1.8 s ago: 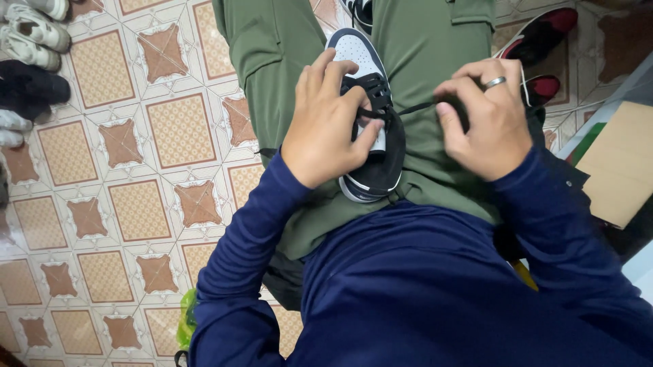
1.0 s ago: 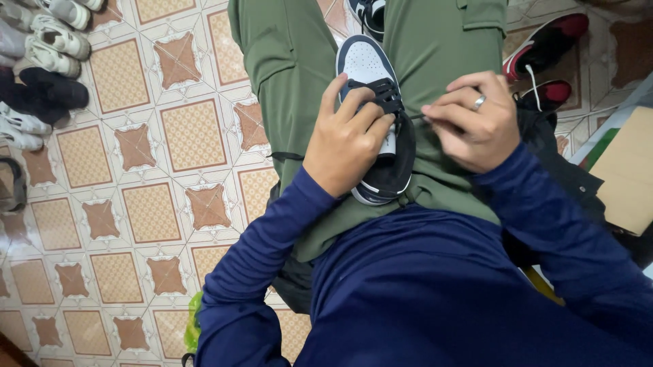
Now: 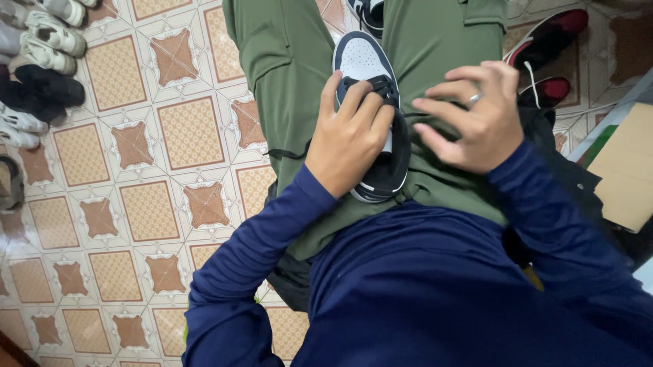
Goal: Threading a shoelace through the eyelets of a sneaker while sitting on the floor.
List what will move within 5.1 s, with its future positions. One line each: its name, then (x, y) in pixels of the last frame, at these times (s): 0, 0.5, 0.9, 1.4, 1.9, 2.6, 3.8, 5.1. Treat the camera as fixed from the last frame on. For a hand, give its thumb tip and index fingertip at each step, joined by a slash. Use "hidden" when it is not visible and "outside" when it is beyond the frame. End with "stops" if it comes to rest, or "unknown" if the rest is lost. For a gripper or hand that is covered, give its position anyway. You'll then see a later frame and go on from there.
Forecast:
navy and white sneaker: (373, 117) (372, 119) (372, 119) (371, 117) (366, 115) (359, 116) (361, 116) (365, 115)
black shoelace: (386, 95) (381, 99) (381, 100) (376, 100) (371, 98) (360, 97) (359, 99) (368, 100)
left hand: (384, 114)/(383, 109) (372, 117)/(373, 105) (369, 116)/(370, 105) (366, 120)/(359, 104) (349, 131)/(342, 125) (331, 128)/(331, 132) (327, 112)/(331, 126) (302, 156)/(301, 167)
right hand: (423, 123)/(419, 102) (437, 108)/(426, 103) (463, 102)/(459, 103) (468, 101)/(466, 103) (460, 113)/(460, 110) (387, 111)/(376, 108) (386, 99)/(386, 101) (434, 102)/(462, 116)

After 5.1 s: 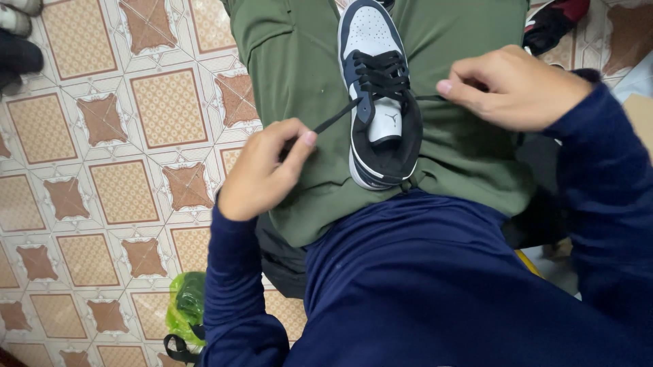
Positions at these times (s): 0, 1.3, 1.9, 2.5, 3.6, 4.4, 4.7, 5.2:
black shoelace: (381, 80) (382, 83) (379, 82) (370, 81) (367, 79) (373, 86) (371, 87) (379, 91)
left hand: (308, 140)/(306, 151) (367, 121)/(357, 109) (362, 122)/(352, 109) (359, 125)/(353, 108) (349, 117)/(354, 108) (254, 120)/(257, 121) (247, 137)/(249, 139) (325, 100)/(324, 91)
right hand: (449, 85)/(476, 102) (469, 108)/(463, 83) (490, 102)/(487, 105) (384, 116)/(392, 120) (375, 110)/(377, 113) (397, 100)/(401, 108) (386, 119)/(391, 96) (403, 131)/(416, 113)

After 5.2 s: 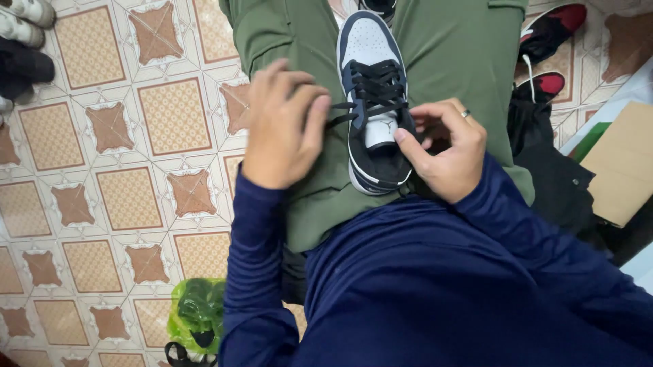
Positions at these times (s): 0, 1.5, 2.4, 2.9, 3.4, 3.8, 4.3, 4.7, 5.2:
black shoelace: (375, 92) (385, 82) (387, 81) (388, 82) (389, 82) (393, 85) (395, 92) (395, 91) (378, 93)
left hand: (324, 101)/(323, 92) (389, 132)/(394, 122) (391, 123)/(388, 123) (390, 122)/(387, 121) (395, 116)/(394, 118) (400, 115)/(391, 117) (383, 98)/(382, 113) (383, 110)/(375, 111) (375, 130)/(357, 77)
right hand: (400, 132)/(412, 114) (414, 122)/(417, 114) (414, 126)/(414, 110) (414, 127)/(415, 111) (413, 128)/(412, 104) (425, 111)/(424, 110) (499, 107)/(499, 111) (533, 108)/(530, 111) (530, 102)/(534, 98)

